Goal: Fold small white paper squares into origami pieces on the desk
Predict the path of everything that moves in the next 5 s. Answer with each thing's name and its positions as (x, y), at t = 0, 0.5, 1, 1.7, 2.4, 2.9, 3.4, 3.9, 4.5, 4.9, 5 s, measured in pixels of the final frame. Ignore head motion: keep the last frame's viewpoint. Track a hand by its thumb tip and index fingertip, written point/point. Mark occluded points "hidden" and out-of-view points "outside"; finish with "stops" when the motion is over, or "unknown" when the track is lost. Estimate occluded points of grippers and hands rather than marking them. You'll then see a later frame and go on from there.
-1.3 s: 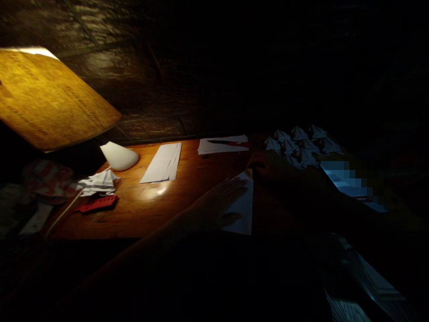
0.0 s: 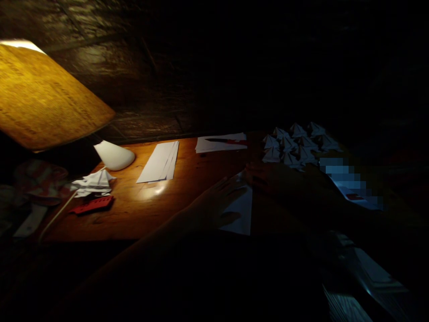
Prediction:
white paper sheet: (240, 207) (239, 207) (239, 209) (234, 202) (231, 203) (237, 199) (236, 174) (255, 175) (243, 179) (253, 191) (253, 193)
left hand: (239, 216)/(248, 191) (237, 215)/(249, 191) (236, 216)/(244, 193) (231, 220)/(233, 194) (222, 210)/(217, 194) (233, 182)/(237, 166) (220, 163)/(210, 153) (203, 168)/(205, 160) (253, 219)/(258, 196) (260, 216)/(260, 197) (259, 215)/(257, 194)
right hand: (251, 181)/(244, 173) (249, 185)/(243, 178) (243, 184)/(239, 172) (247, 180)/(250, 163) (240, 189)/(242, 165) (251, 173)/(251, 155) (257, 181)/(255, 179) (271, 159)/(261, 148) (261, 165)/(261, 154) (262, 165)/(263, 159) (261, 169)/(265, 169)

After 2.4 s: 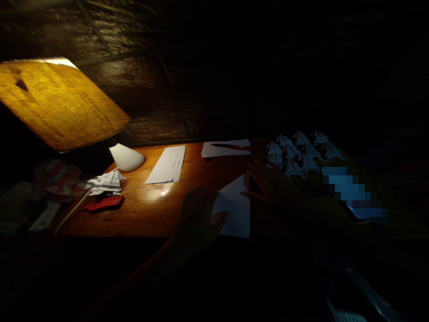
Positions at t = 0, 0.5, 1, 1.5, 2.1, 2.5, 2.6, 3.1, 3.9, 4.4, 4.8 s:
white paper sheet: (234, 207) (239, 203) (239, 178) (257, 180) (246, 183) (256, 196) (256, 197) (254, 194) (256, 201) (258, 202) (259, 203)
left hand: (224, 213)/(220, 197) (236, 186)/(240, 171) (225, 167)/(215, 157) (209, 172)/(210, 164) (254, 222)/(260, 200) (261, 221)/(262, 201) (261, 219)/(259, 198) (258, 217)/(258, 196) (247, 208)/(251, 195) (239, 194)/(243, 177) (239, 194)/(240, 179)
right hand: (243, 193)/(245, 170) (253, 178)/(253, 160) (259, 186)/(258, 184) (273, 165)/(264, 154) (264, 171)/(264, 159) (264, 170)/(265, 165) (263, 174)/(267, 174) (256, 179)/(261, 173) (251, 184)/(249, 179) (249, 187)/(245, 180) (249, 187)/(245, 182)

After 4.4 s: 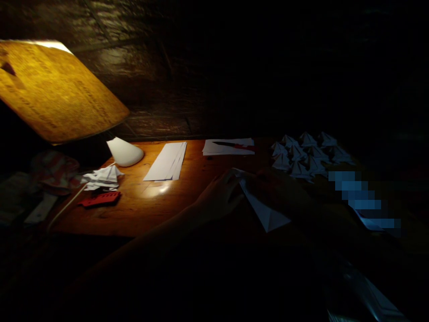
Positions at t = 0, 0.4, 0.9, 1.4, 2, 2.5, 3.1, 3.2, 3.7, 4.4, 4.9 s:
white paper sheet: (262, 206) (263, 207) (264, 208) (264, 207) (264, 209) (265, 210) (264, 210) (264, 210) (262, 201) (262, 206) (240, 199)
left hand: (242, 196)/(247, 179) (241, 196)/(243, 181) (241, 196)/(243, 182) (241, 196)/(243, 182) (242, 194)/(246, 176) (240, 195)/(246, 174) (241, 194)/(247, 177) (241, 194)/(247, 178) (241, 195)/(243, 180) (235, 184)/(232, 167) (235, 180)/(235, 169)
right hand: (253, 189)/(248, 181) (253, 189)/(248, 184) (253, 189)/(247, 183) (253, 188)/(247, 184) (252, 191)/(246, 186) (251, 189)/(242, 185) (252, 187)/(241, 177) (253, 188)/(243, 175) (273, 192)/(265, 182) (253, 182)/(251, 178) (253, 163)/(253, 160)

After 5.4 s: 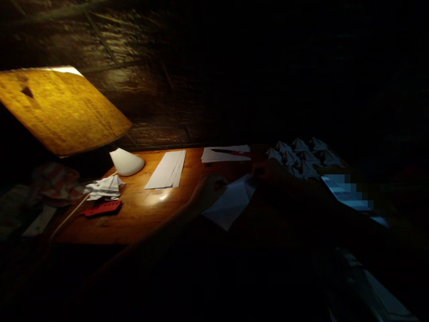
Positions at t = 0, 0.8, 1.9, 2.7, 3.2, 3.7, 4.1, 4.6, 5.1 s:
white paper sheet: (231, 201) (235, 204) (237, 208) (235, 209) (232, 210) (232, 204) stops
left hand: (225, 188)/(228, 187) (231, 197)/(245, 182) (240, 209)/(248, 200) (241, 209)/(247, 202) (242, 208)/(246, 201) (238, 211)/(246, 199) (235, 211)/(242, 197) (237, 214)/(246, 194) (235, 213)/(243, 196)
right hand: (258, 177)/(252, 179) (261, 181)/(249, 182) (264, 180)/(252, 182) (264, 183)/(253, 185) (251, 205)/(245, 183) (249, 211)/(246, 186) (248, 210)/(247, 186) (239, 212)/(244, 184) (236, 210)/(244, 183)

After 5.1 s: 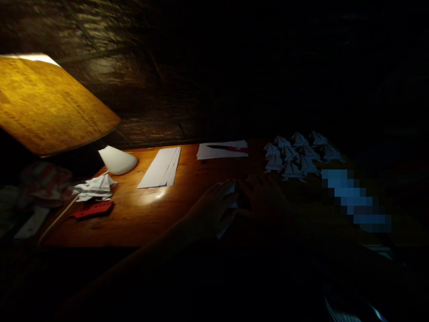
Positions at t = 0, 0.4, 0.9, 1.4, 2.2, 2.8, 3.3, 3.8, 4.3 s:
white paper sheet: (230, 204) (230, 201) (237, 191) (247, 191) (243, 178) (242, 164) (245, 190) (246, 182) (242, 188)
left hand: (232, 211)/(240, 194) (230, 207)/(229, 186) (229, 171)/(223, 180) (229, 176)/(233, 174) (230, 170)/(222, 165) (231, 174)/(230, 172) (232, 174)/(226, 180) (241, 184)/(238, 175) (238, 197)/(250, 177)
right hand: (232, 208)/(241, 180) (244, 201)/(254, 181) (254, 178)/(259, 162) (256, 173)/(250, 173) (255, 168)/(258, 167) (260, 174)/(248, 170) (249, 177)/(251, 164) (250, 181)/(255, 167) (252, 189)/(249, 171)

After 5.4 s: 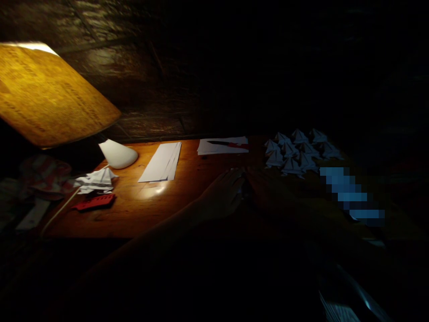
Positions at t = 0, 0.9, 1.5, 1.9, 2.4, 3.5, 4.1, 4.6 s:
white paper sheet: (242, 184) (240, 184) (243, 185) (243, 187) (237, 175) (244, 179) (243, 183) (246, 184)
left hand: (240, 195)/(246, 179) (239, 196)/(244, 174) (232, 193)/(241, 182) (234, 183)/(238, 172) (237, 188)/(232, 187) (237, 190)/(233, 170) (240, 187)/(234, 194) (240, 202)/(236, 203)
right hand: (247, 192)/(243, 172) (247, 197)/(251, 174) (260, 198)/(252, 177) (263, 185)/(258, 183) (238, 194)/(233, 192) (253, 183)/(258, 181) (254, 185)/(257, 188) (262, 195)/(252, 195)

